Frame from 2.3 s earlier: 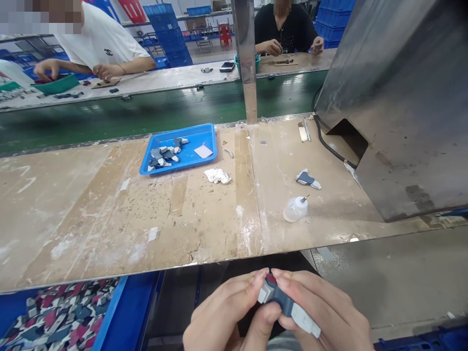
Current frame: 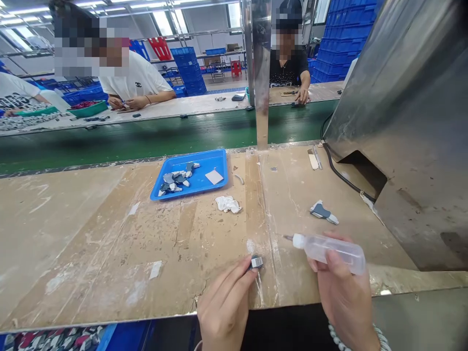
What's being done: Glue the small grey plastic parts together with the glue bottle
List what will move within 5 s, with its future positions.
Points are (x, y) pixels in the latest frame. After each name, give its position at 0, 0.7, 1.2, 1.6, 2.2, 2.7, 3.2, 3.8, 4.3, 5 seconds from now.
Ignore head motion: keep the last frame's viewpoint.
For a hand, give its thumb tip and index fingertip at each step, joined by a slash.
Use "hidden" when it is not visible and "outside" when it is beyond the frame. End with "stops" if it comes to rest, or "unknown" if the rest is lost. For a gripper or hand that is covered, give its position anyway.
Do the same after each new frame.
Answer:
grey, white and maroon plastic part: (255, 263) (256, 263) (256, 259) (256, 259) (256, 259) (257, 260) (257, 260) (260, 266) (263, 275) (270, 270)
translucent glue bottle with needle tip: (331, 253) (316, 272) (316, 269) (315, 268) (310, 265) (304, 262) (304, 262) (324, 279) (327, 261) (326, 261)
left hand: (248, 276)/(258, 274) (249, 277)/(258, 284) (249, 275)/(258, 272) (248, 276)/(259, 272) (248, 274)/(260, 273) (248, 275)/(260, 274) (249, 275)/(261, 275) (254, 284)/(263, 284) (251, 291)/(260, 291) (270, 280)/(270, 277)
right hand: (326, 248)/(327, 239) (308, 267)/(306, 262) (311, 265)/(308, 260) (309, 265)/(307, 259) (298, 263)/(302, 257) (296, 263)/(296, 257) (299, 257)/(296, 256) (319, 264)/(316, 261) (325, 248)/(314, 243) (316, 248)/(311, 246)

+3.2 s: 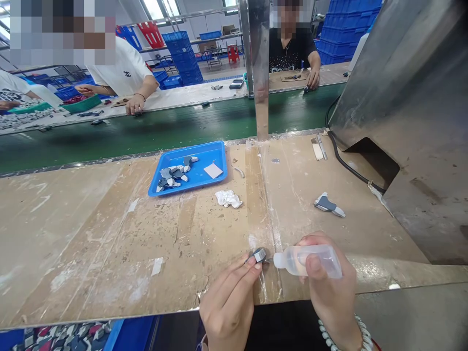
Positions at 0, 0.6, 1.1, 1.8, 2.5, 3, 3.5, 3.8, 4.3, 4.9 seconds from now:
grey, white and maroon plastic part: (259, 255) (263, 265) (272, 279) (287, 275) (291, 266) (291, 267) (290, 267) (290, 268) (282, 272) (266, 280)
translucent glue bottle with needle tip: (309, 261) (330, 276) (330, 255) (327, 255) (330, 256) (326, 257) (322, 256) (322, 256) (338, 253) (334, 237)
left hand: (251, 270)/(263, 271) (256, 280)/(265, 280) (254, 287)/(263, 288) (273, 277)/(272, 273) (265, 263)/(268, 269) (265, 256)/(265, 268) (265, 256)/(264, 269) (265, 256)/(263, 271) (263, 258)/(263, 271) (257, 269)/(263, 257)
right hand: (303, 254)/(300, 251) (325, 261)/(321, 256) (331, 244)/(319, 238) (321, 244)/(315, 241) (321, 242)/(317, 243) (317, 243)/(315, 245) (315, 243)/(310, 246) (315, 244)/(310, 247) (337, 244)/(332, 237) (315, 237)/(338, 212)

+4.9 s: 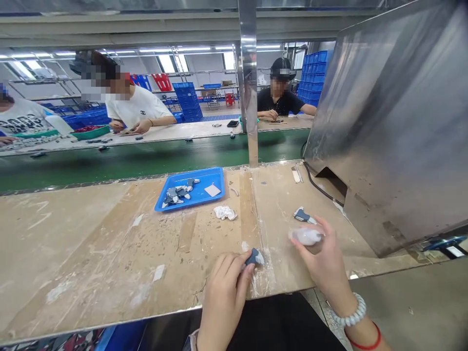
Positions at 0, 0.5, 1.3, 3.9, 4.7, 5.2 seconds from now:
grey, white and maroon plastic part: (254, 257) (288, 324) outside (198, 192) stops
grey, white and maroon plastic part: (303, 216) (303, 216) (303, 216) (303, 216) (317, 311) (306, 337)
translucent glue bottle with needle tip: (306, 236) (297, 229) stops
left hand: (249, 266)/(254, 256) (280, 337)/(273, 303) outside/(323, 349) (228, 244)/(225, 242) (314, 330)/(300, 289) outside/(290, 307)
right hand: (293, 238)/(310, 220) (316, 319)/(280, 308) outside (314, 238)/(306, 233) unknown

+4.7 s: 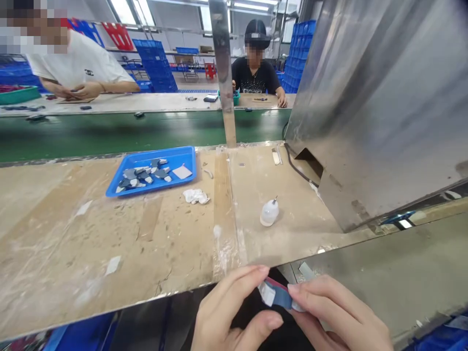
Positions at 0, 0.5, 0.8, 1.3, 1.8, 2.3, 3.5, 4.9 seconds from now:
grey, white and maroon plastic part: (280, 295) (262, 326) (262, 320) (258, 312) (257, 341) (256, 341) hidden (265, 347)
left hand: (276, 315)/(265, 275) (261, 341)/(251, 298) (262, 327)/(253, 301) (257, 333)/(247, 300) outside/(255, 339) (263, 342)/(261, 338) unknown

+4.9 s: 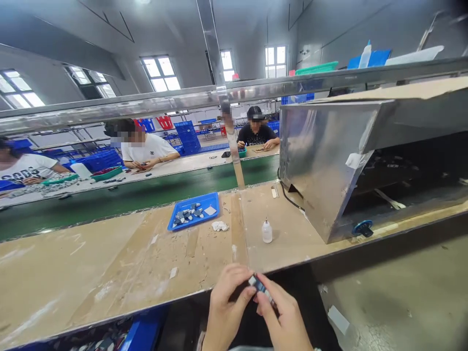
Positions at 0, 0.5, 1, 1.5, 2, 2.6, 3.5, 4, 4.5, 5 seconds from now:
grey, white and maroon plastic part: (260, 287) (236, 266) (224, 255) (244, 257) (243, 259) (240, 250) (243, 256) stops
translucent glue bottle with needle tip: (267, 232) (267, 232) (267, 232) (267, 232) (267, 232) (266, 234) (279, 235) (271, 234) (268, 239) (266, 239)
left hand: (255, 289)/(255, 278) (227, 266)/(229, 256) (216, 258)/(218, 248) (237, 263)/(240, 251) (239, 259)/(244, 249) (239, 256)/(239, 251) (239, 263)/(243, 259) (242, 266)/(245, 257) (240, 269)/(244, 256) (241, 272)/(245, 255)
right hand: (262, 296)/(254, 276) (235, 275)/(232, 262) (224, 265)/(220, 253) (243, 260)/(240, 252) (260, 273)/(263, 261) (260, 238)/(266, 230) (280, 235)/(278, 236) (273, 232)/(276, 237) (267, 236)/(272, 241) (265, 236)/(271, 242)

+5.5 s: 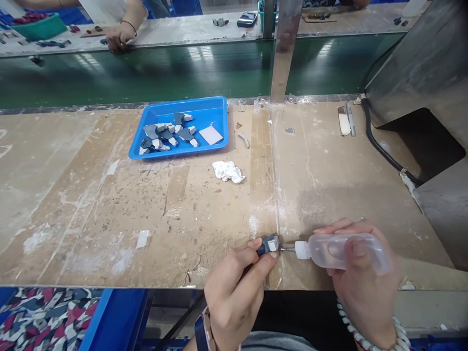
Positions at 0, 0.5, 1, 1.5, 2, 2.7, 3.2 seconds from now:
grey, white and maroon plastic part: (268, 245) (277, 252) (288, 260) (287, 253) (283, 247) stops
translucent glue bottle with needle tip: (344, 252) (371, 250) (373, 243) (363, 231) (367, 246) (359, 251) (355, 253)
right hand: (345, 233)/(340, 245) (382, 234)/(365, 239) (399, 233)/(363, 223) (342, 233)/(356, 217) (335, 240)/(351, 243) (335, 244)/(340, 246) (332, 242)/(337, 244)

